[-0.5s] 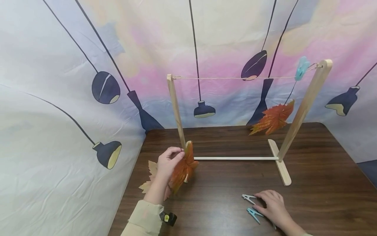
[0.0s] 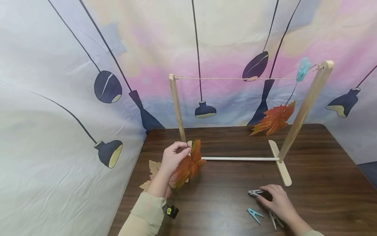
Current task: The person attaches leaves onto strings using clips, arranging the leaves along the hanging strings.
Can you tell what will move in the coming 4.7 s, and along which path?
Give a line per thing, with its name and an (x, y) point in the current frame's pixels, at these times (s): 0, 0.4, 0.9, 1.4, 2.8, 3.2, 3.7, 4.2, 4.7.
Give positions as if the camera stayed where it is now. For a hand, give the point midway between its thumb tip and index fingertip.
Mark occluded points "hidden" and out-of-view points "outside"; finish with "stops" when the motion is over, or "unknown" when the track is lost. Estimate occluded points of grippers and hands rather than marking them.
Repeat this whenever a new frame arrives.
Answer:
orange maple leaf: (190, 165) (194, 163) (200, 160) (207, 148) (216, 141) (218, 139) (221, 134) (226, 134) (232, 126)
grey clothespin: (255, 193) (262, 181) (265, 172) (267, 161) (275, 140) (282, 132) (285, 118) (279, 98) (277, 86)
left hand: (184, 148) (189, 145) (195, 142) (199, 134) (216, 120) (218, 116) (222, 111) (229, 109) (238, 103)
right hand: (255, 194) (263, 183) (267, 174) (270, 163) (275, 137) (281, 127) (286, 110) (279, 87) (277, 74)

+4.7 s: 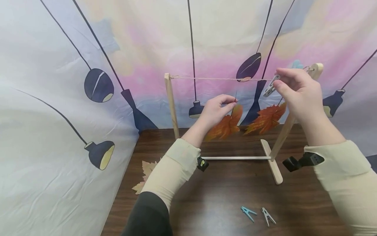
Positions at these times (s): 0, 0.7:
orange maple leaf: (227, 126) (235, 124)
grey clothespin: (271, 87) (267, 75)
left hand: (233, 103) (241, 99)
right hand: (272, 75) (267, 62)

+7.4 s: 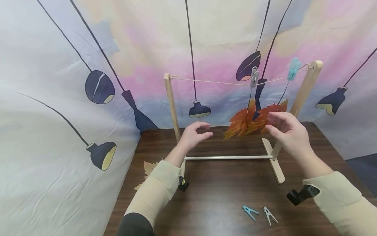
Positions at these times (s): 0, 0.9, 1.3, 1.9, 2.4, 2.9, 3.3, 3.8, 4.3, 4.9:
left hand: (208, 130) (206, 139) (200, 144) (192, 150) (185, 155) (179, 157) (175, 163) (169, 173) (166, 180) (162, 189)
right hand: (263, 121) (253, 141) (251, 149) (253, 161) (256, 169) (256, 174) (256, 177) (255, 182) (255, 190) (254, 202)

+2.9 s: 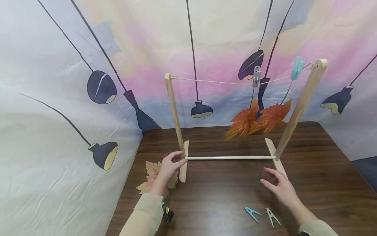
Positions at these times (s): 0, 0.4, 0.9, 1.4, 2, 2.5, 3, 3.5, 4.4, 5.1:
orange maple leaf: (152, 176) (152, 176) (152, 176) (152, 176) (152, 176) (152, 176) (152, 176) (159, 179) stops
left hand: (180, 157) (177, 163) (171, 173) (167, 180) (164, 189) (161, 190) (163, 189) (166, 189) (164, 181) (163, 175)
right hand: (259, 175) (258, 177) (257, 183) (258, 191) (256, 203) (254, 212) (253, 217) stops

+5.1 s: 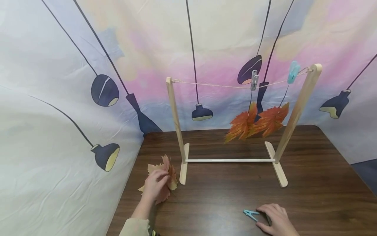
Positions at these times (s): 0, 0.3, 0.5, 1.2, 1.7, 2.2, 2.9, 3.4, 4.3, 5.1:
orange maple leaf: (162, 172) (164, 173) (165, 173) (164, 174) (165, 174) (168, 175) (173, 176) (183, 176) (192, 169) (198, 159)
blue clothespin: (251, 214) (251, 214) (251, 213) (252, 211) (254, 200) (255, 189) (257, 182) (258, 180) (253, 166) (253, 152)
left hand: (163, 176) (161, 172) (158, 169) (157, 164) (155, 159) (158, 159) (167, 158) (177, 156) (187, 145) (193, 142)
right hand: (251, 219) (252, 218) (253, 218) (254, 215) (257, 202) (257, 191) (257, 181) (255, 177) (251, 163) (252, 148)

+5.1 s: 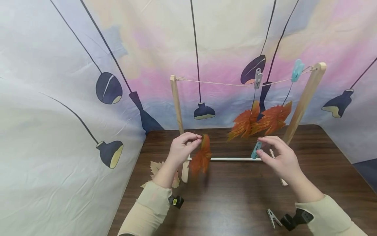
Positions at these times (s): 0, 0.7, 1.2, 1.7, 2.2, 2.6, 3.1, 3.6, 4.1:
orange maple leaf: (201, 157) (206, 144) (209, 140) (210, 137) (211, 133) (214, 131) (217, 128) (221, 124) (220, 121)
blue clothespin: (256, 150) (257, 143) (256, 134) (250, 114) (243, 98) (238, 85) (238, 80) (234, 73) (232, 73)
left hand: (196, 140) (200, 131) (204, 124) (205, 118) (208, 113) (212, 108) (216, 103) (221, 98) (221, 93)
right hand: (255, 147) (256, 139) (255, 129) (248, 107) (240, 88) (236, 75) (237, 69) (233, 62) (229, 59)

